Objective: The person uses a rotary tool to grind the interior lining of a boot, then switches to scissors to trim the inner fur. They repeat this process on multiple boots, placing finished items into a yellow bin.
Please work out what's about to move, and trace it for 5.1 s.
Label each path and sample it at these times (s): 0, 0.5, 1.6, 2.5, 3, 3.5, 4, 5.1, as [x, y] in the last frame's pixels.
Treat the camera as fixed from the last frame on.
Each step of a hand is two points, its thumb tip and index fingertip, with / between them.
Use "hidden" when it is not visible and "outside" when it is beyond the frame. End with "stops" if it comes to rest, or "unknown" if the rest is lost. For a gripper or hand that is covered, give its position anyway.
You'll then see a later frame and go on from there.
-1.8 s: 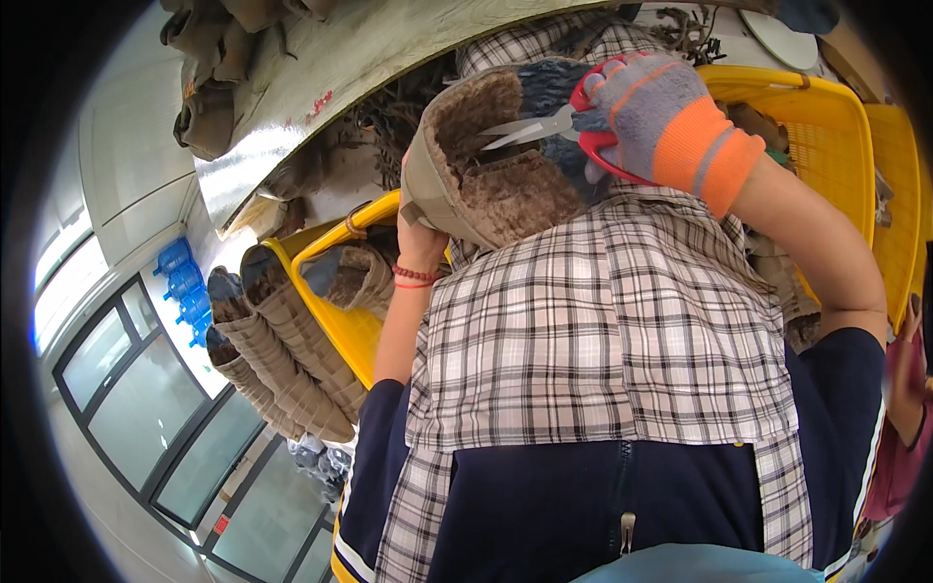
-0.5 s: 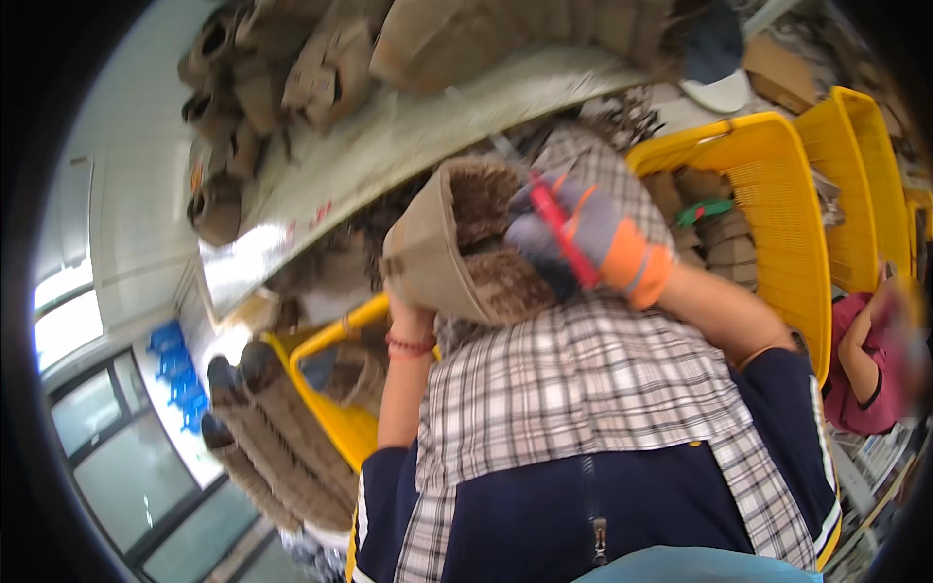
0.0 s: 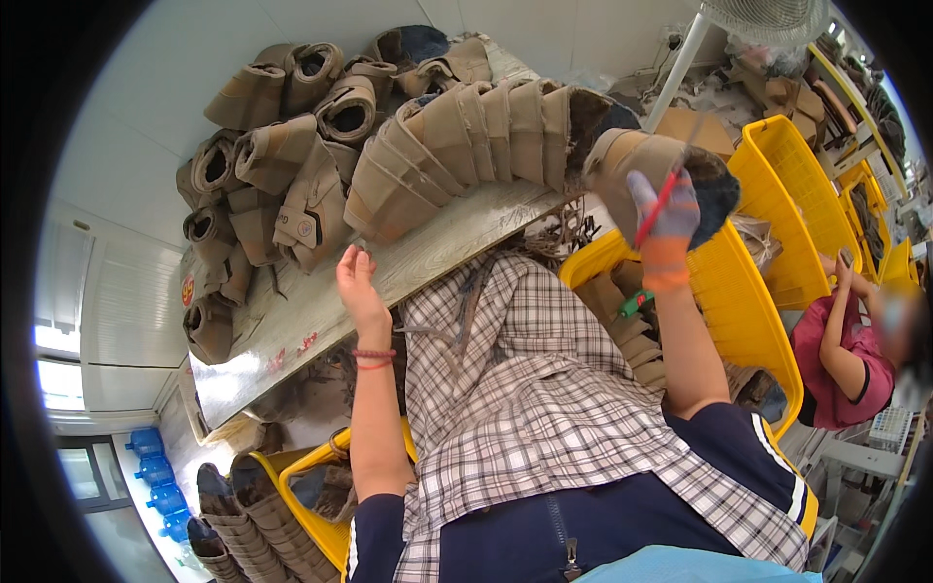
red-handled scissors: [676, 175] [584, 120] [556, 270] [458, 353] [488, 352] [477, 370] [475, 365] [463, 324]
tan fur-lined boot upper: [653, 182] [584, 132] [612, 146] stops
tan fur-lined boot upper: [208, 329] [208, 329] [346, 373] [429, 365] [443, 375] [444, 378] [442, 379] [439, 345]
nested stack of tan boot uppers: [459, 141] [442, 150] [473, 166] stops
left hand: [362, 253]/[360, 244] [371, 213]/[376, 245] [297, 428]/[305, 406] [376, 400]/[389, 382] [388, 412]/[395, 393] [387, 413]/[396, 395] [387, 411]/[397, 393] [379, 353]/[391, 335]
right hand: [635, 175]/[649, 171] [561, 130]/[560, 119] [531, 293]/[527, 265] [483, 353]/[474, 332] [505, 386]/[519, 335] [488, 397]/[517, 347] [490, 391]/[510, 345] [487, 316]/[480, 300]

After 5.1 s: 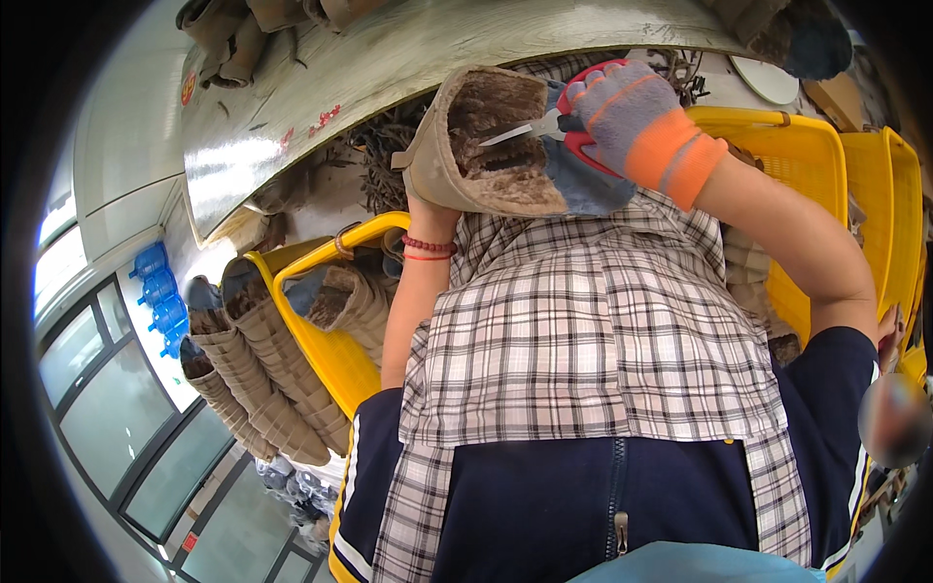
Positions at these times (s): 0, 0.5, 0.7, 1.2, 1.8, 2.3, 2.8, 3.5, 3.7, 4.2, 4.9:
red-handled scissors: [550, 125] [540, 122] [540, 122] [599, 87] [493, 174] [447, 220] [581, 96] [589, 117] [662, 107] [856, 77] [805, 56]
tan fur-lined boot upper: [503, 143] [502, 146] [505, 147] [550, 116] [565, 112] [549, 132] [506, 141] [513, 151] [598, 119] [869, 90] [819, 40]
left hand: [419, 138]/[439, 118] [428, 136]/[447, 118] [434, 131]/[454, 114] [461, 92]/[486, 68] [410, 146]/[413, 137] [447, 152]/[455, 143] [418, 133]/[434, 118] [418, 144]/[433, 130] [485, 90]/[518, 78] outside [320, 24]/[333, 26]
right hand: [587, 127]/[584, 103] [581, 128]/[581, 102] [577, 124]/[578, 104] [554, 159]/[568, 112] [532, 212]/[534, 171] [508, 248]/[503, 200] [576, 119]/[587, 102] [606, 143]/[626, 119] [636, 169]/[633, 118] [823, 50]/[838, 62] [800, 39]/[783, 27]

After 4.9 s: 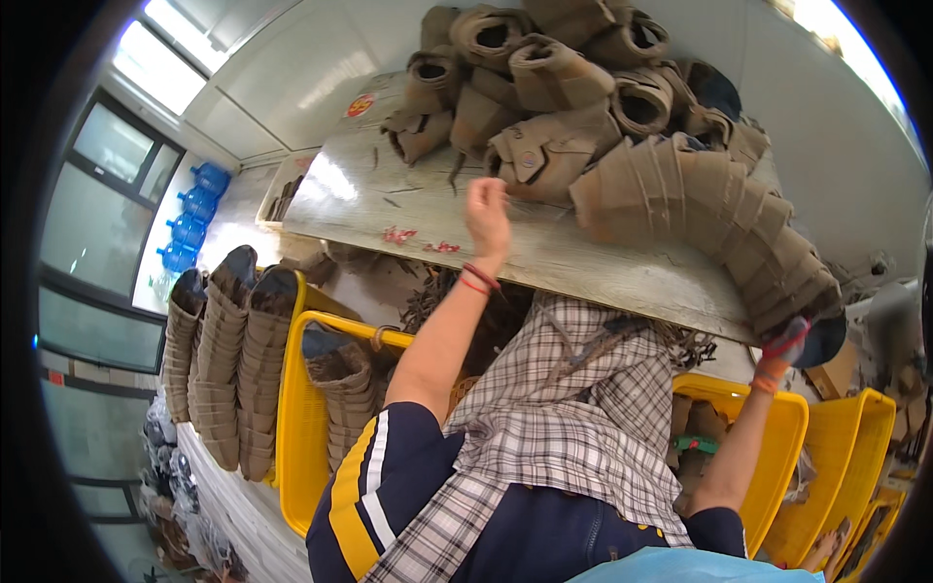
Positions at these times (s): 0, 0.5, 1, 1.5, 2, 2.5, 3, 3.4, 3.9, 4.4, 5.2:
red-handled scissors: [795, 335] [759, 395] [676, 367] [577, 389] [570, 385] [559, 387] [546, 381] [549, 392] [615, 362] [747, 406] [808, 316]
tan fur-lined boot upper: [417, 134] [407, 147] [492, 292] [527, 371] [524, 379] [523, 380] [526, 383] [528, 388] [540, 387] [748, 394] [811, 328]
left hand: [496, 180]/[499, 185] [404, 159]/[393, 162] [404, 300]/[425, 291] [457, 339]/[472, 348] [451, 371]/[466, 377] [449, 363]/[468, 372] [466, 369]/[477, 377] [464, 366]/[475, 379] [462, 359]/[485, 369] [598, 274]/[613, 289] [573, 196]/[574, 212]
right hand: [796, 322]/[788, 310] [752, 396]/[741, 385] [651, 373]/[666, 344] [599, 401]/[605, 379] [590, 396]/[597, 384] [577, 398]/[584, 380] [578, 397]/[583, 385] [592, 399]/[596, 379] [599, 396]/[626, 372] [709, 391]/[739, 383] [807, 303]/[805, 289]

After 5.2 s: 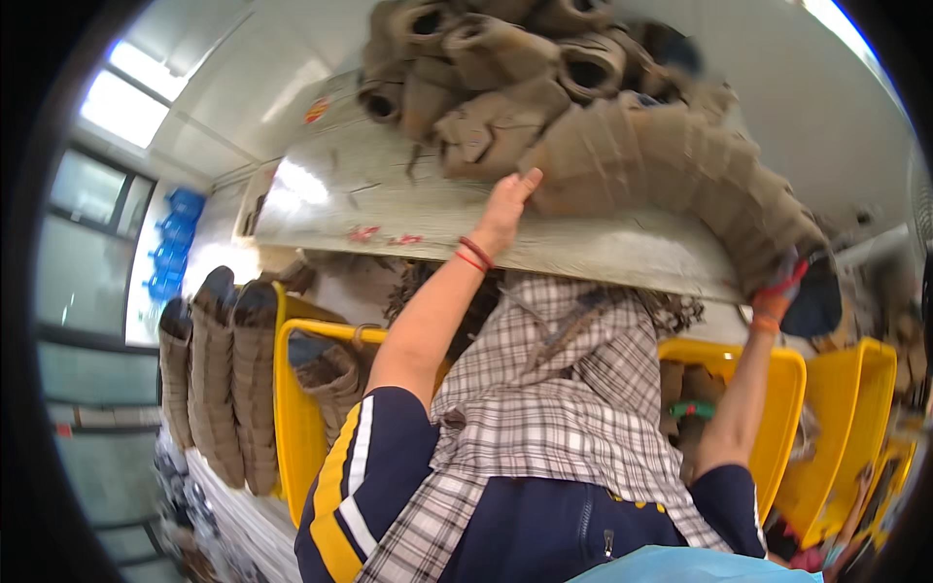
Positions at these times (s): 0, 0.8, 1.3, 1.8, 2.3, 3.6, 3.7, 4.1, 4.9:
red-handled scissors: [795, 273] [737, 350] [572, 359] [544, 337] [538, 338] [545, 363] [568, 348] [599, 337] [571, 366]
tan fur-lined boot upper: [496, 131] [426, 174] [508, 361] [506, 354] [507, 357] [504, 366] [507, 367] [599, 343] [540, 345]
left hand: [532, 173]/[535, 189] [393, 173]/[394, 160] [440, 321]/[460, 327] [440, 315]/[461, 316] [440, 317]/[464, 318] [442, 338]/[466, 341] [441, 335]/[464, 340] [534, 292]/[561, 291] [484, 298]/[495, 315]
right hand: [792, 259]/[788, 245] [724, 352]/[712, 339] [585, 374]/[597, 356] [572, 350]/[573, 325] [568, 342]/[571, 321] [562, 383]/[571, 349] [558, 389]/[582, 352] [557, 352]/[576, 325] [564, 383]/[589, 393]

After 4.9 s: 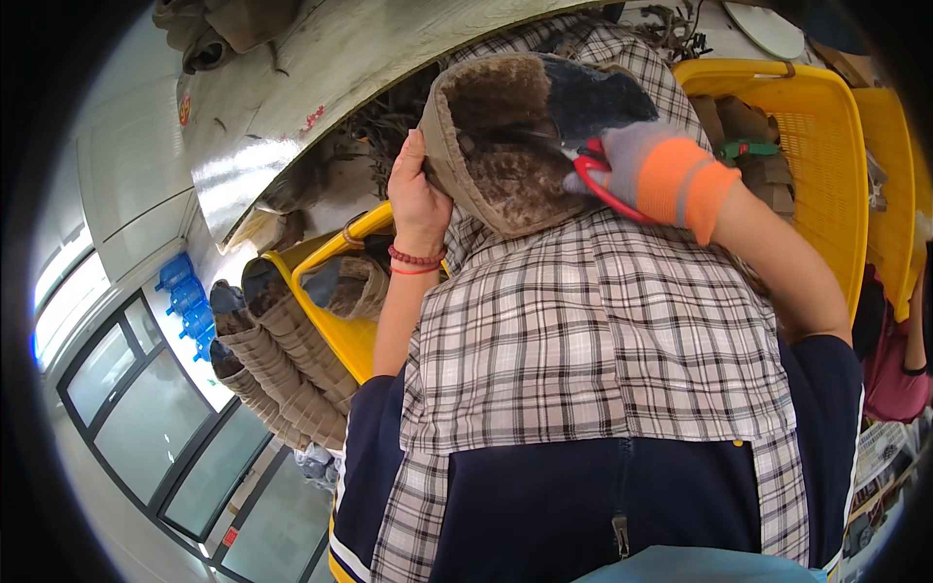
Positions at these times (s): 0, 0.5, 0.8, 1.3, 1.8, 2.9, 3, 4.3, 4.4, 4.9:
red-handled scissors: [573, 152] [555, 148] [568, 115] [615, 75] hidden hidden hidden outside outside [638, 12]
tan fur-lined boot upper: [518, 141] [521, 121] [520, 119] [528, 97] [848, 72] hidden hidden hidden hidden hidden
left hand: [410, 130]/[437, 139] [418, 107]/[443, 114] [424, 117]/[435, 116] [429, 95]/[457, 83] outside [256, 136]/[265, 103] [257, 138]/[266, 106] [270, 122]/[276, 101] [253, 130]/[245, 118] unknown
right hand: [574, 181]/[618, 178] [573, 167]/[603, 151] [594, 132]/[598, 101] [594, 106]/[606, 84] unknown

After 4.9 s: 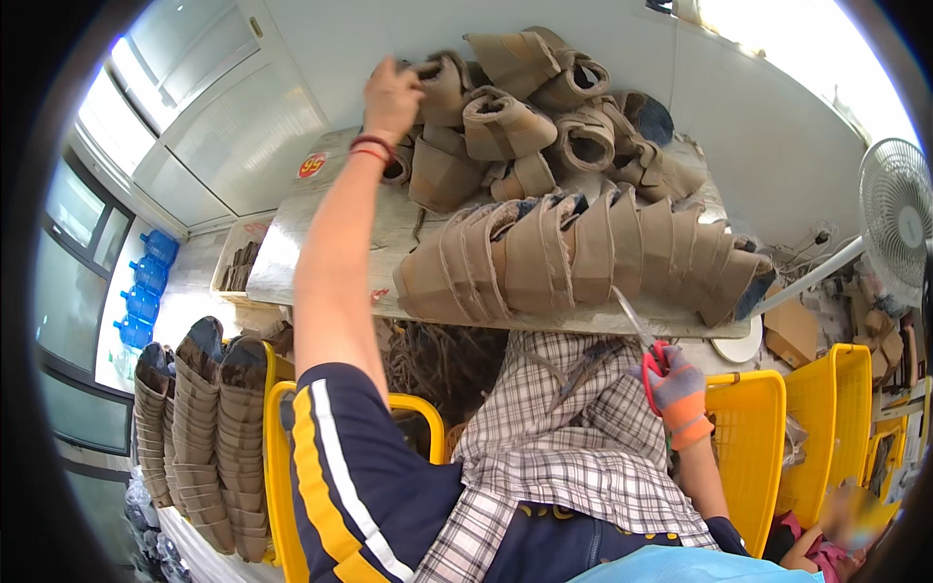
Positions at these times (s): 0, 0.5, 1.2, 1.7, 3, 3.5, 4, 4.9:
red-handled scissors: [647, 344] [665, 369] [559, 390] [553, 395] [571, 363] [707, 369] [751, 269] [764, 358]
tan fur-lined boot upper: [408, 85] [441, 254] [501, 391] [499, 394] [517, 382] [643, 376] [742, 297] [749, 308]
tan fur-lined boot upper: [394, 160] [394, 160] [394, 160] [394, 160] [394, 160] [394, 160] [394, 160] [391, 117]
nested stack of tan boot uppers: [580, 255] [580, 255] [580, 255] [580, 255] [580, 255] [580, 255] [622, 247] [592, 242]
left hand: [418, 90]/[413, 84] [327, 312]/[349, 296] [452, 397]/[468, 387] [453, 398]/[466, 389] [455, 378]/[476, 369] [605, 334]/[606, 329] [563, 224]/[556, 207] [317, 169]/[331, 157]
right hand: [638, 368]/[659, 353] [642, 414]/[666, 368] [582, 398]/[586, 383] [576, 411]/[584, 386] [584, 379]/[592, 351] [668, 388]/[688, 364] [724, 277]/[726, 260] [748, 370]/[738, 355]

